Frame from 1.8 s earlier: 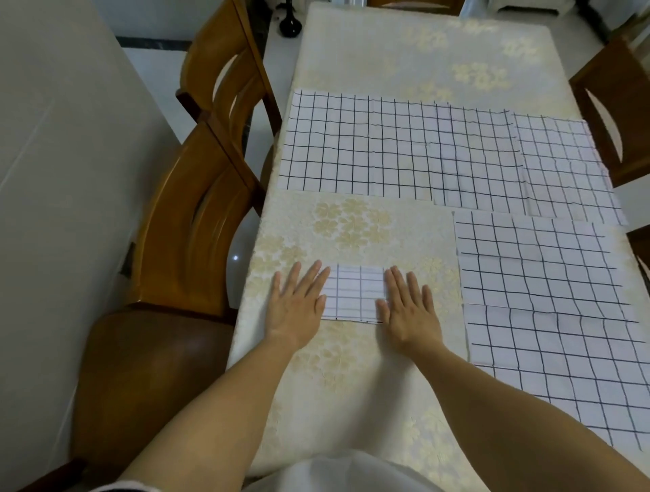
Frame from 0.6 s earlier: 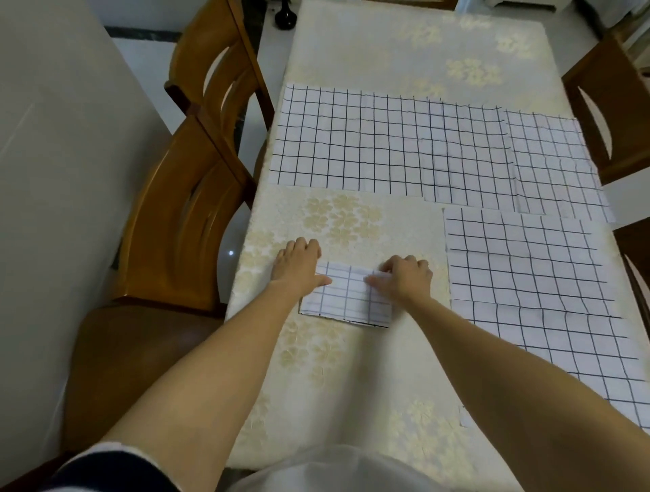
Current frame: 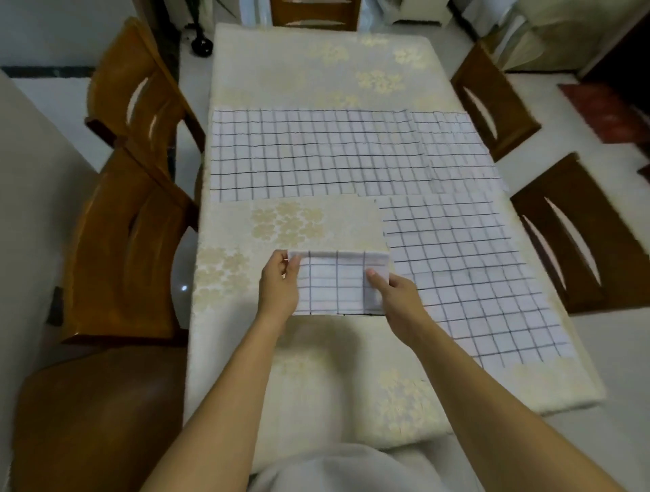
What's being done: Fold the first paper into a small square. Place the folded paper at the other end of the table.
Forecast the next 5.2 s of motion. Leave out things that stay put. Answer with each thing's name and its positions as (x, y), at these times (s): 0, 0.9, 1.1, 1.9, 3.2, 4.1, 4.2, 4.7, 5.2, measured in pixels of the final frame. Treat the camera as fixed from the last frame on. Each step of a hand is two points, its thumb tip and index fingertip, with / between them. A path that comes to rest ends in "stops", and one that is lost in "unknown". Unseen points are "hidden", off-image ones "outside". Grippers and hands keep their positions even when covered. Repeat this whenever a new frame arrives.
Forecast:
small folded white grid-patterned paper: (337, 283) (603, 423) outside outside outside outside outside (638, 14) outside
left hand: (297, 257)/(296, 269) (564, 406)/(559, 400) (612, 414)/(601, 408) outside outside outside outside (630, 7)/(623, 12) outside
right hand: (369, 272)/(362, 280) outside/(635, 418) outside outside outside outside outside (649, 5)/(644, 7) outside

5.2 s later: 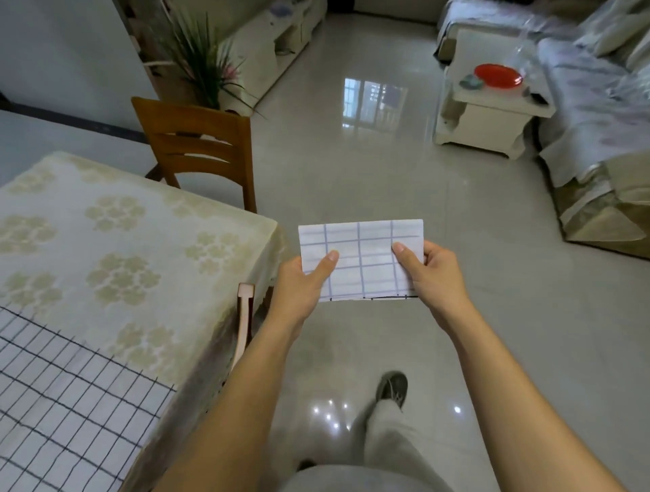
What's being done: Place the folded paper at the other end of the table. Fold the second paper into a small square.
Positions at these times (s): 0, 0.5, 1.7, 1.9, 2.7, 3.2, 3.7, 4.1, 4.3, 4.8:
small folded white grid-patterned paper: (361, 261) (353, 134) (186, 117) (192, 146) (177, 235) (190, 248) stops
left hand: (334, 253)/(334, 252) (336, 124)/(335, 123) (181, 120)/(184, 126) (198, 158)/(197, 158) (162, 257)/(159, 257) (185, 276)/(172, 282) (199, 256)/(160, 265) (215, 260)/(156, 268) (209, 259)/(157, 279) (200, 248)/(194, 264)
right hand: (397, 246)/(391, 249) (379, 120)/(372, 123) (188, 100)/(181, 106) (185, 131)/(178, 138) (188, 224)/(186, 228) (204, 230)/(199, 224) (199, 250)/(173, 251) (211, 243)/(169, 230) (216, 238)/(174, 227) (183, 232)/(165, 244)

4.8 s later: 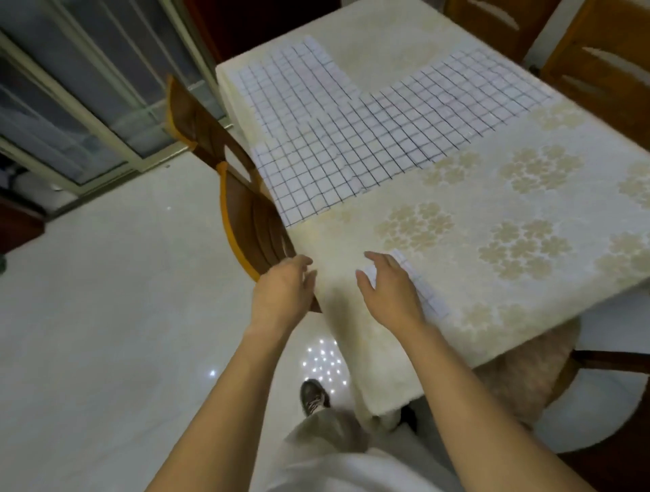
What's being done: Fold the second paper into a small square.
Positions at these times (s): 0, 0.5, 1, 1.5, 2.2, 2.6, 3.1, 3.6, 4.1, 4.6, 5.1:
left hand: (313, 268)/(309, 258) (172, 264)/(170, 264) (51, 249)/(66, 234) (29, 169)/(36, 167) (12, 65)/(22, 67) (44, 35)/(51, 38) outside outside outside outside outside
right hand: (360, 270)/(366, 251) (235, 240)/(239, 236) (98, 228)/(109, 229) (65, 148)/(72, 148) (33, 48)/(42, 55) (66, 19)/(76, 29) outside outside outside outside outside/(299, 3)

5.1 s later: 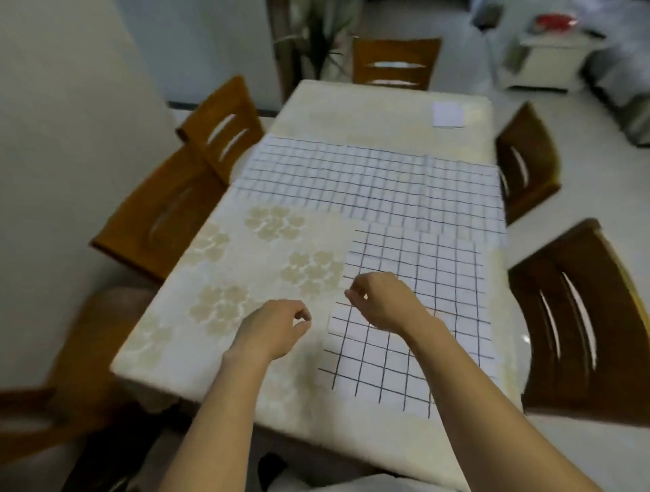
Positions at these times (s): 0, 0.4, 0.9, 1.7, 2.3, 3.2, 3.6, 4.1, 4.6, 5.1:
white grid-patterned paper sheet: (414, 304) (414, 304) (409, 311) (344, 310) (293, 311) (323, 309) stops
left hand: (307, 318)/(310, 317) (316, 324)/(316, 318) (345, 302)/(332, 307) (259, 309)/(256, 302) (253, 302)/(248, 269) (297, 328)/(296, 285) (306, 281)/(312, 259) (280, 263)/(279, 243) (291, 303)/(290, 279) (279, 290)/(274, 267)
right hand: (347, 289)/(359, 302) (387, 315)/(384, 336) (388, 327)/(419, 304) (300, 307)/(343, 310) (266, 302)/(284, 272) (323, 310)/(346, 287) (315, 280)/(330, 262) (345, 271)/(362, 252) (324, 312)/(341, 289) (343, 304)/(363, 285)

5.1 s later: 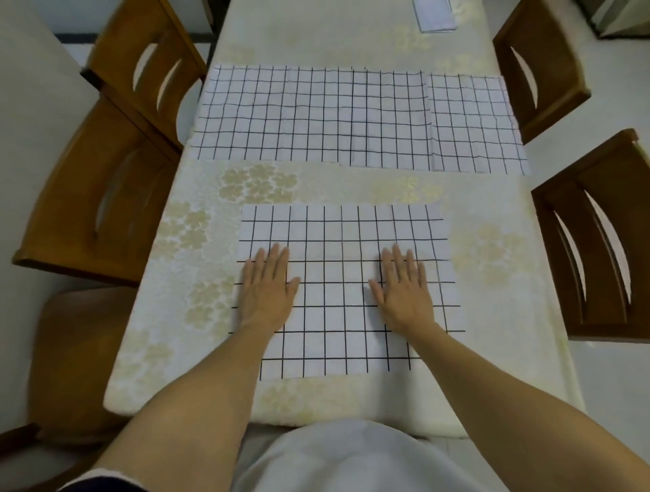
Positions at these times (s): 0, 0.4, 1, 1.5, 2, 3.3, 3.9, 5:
white grid-patterned paper sheet: (343, 284) (343, 284) (343, 284) (343, 284) (344, 283) (292, 291) (294, 291) (288, 287)
left hand: (294, 273)/(279, 245) (323, 237)/(313, 211) (330, 284)/(325, 251) (343, 282)/(330, 249) (339, 273)/(332, 243) (254, 262)/(269, 259) (250, 286)/(242, 274) (305, 290)/(286, 256)
right hand: (375, 277)/(390, 249) (359, 236)/(365, 211) (335, 288)/(344, 257) (432, 282)/(472, 278) (446, 273)/(460, 290) (276, 258)/(276, 251) (298, 274)/(299, 248) (306, 272)/(313, 243)

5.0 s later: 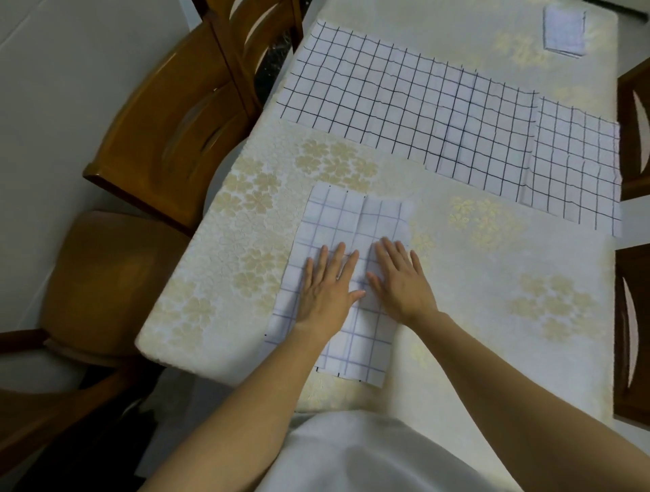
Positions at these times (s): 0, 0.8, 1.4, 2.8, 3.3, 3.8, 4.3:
white grid-patterned paper sheet: (340, 279) (340, 279) (340, 279) (347, 278) (373, 296) (409, 289) (409, 282)
left hand: (362, 289)/(352, 248) (396, 326)/(394, 279) (399, 341)/(398, 285) (384, 292)/(413, 280) (400, 242)/(401, 249) (369, 222)/(364, 225) (399, 254)/(397, 226)
right hand: (370, 272)/(380, 243) (392, 265)/(402, 234) (399, 267)/(404, 240) (389, 317)/(396, 327) (441, 312)/(442, 312) (473, 247)/(464, 243) (404, 260)/(408, 236)

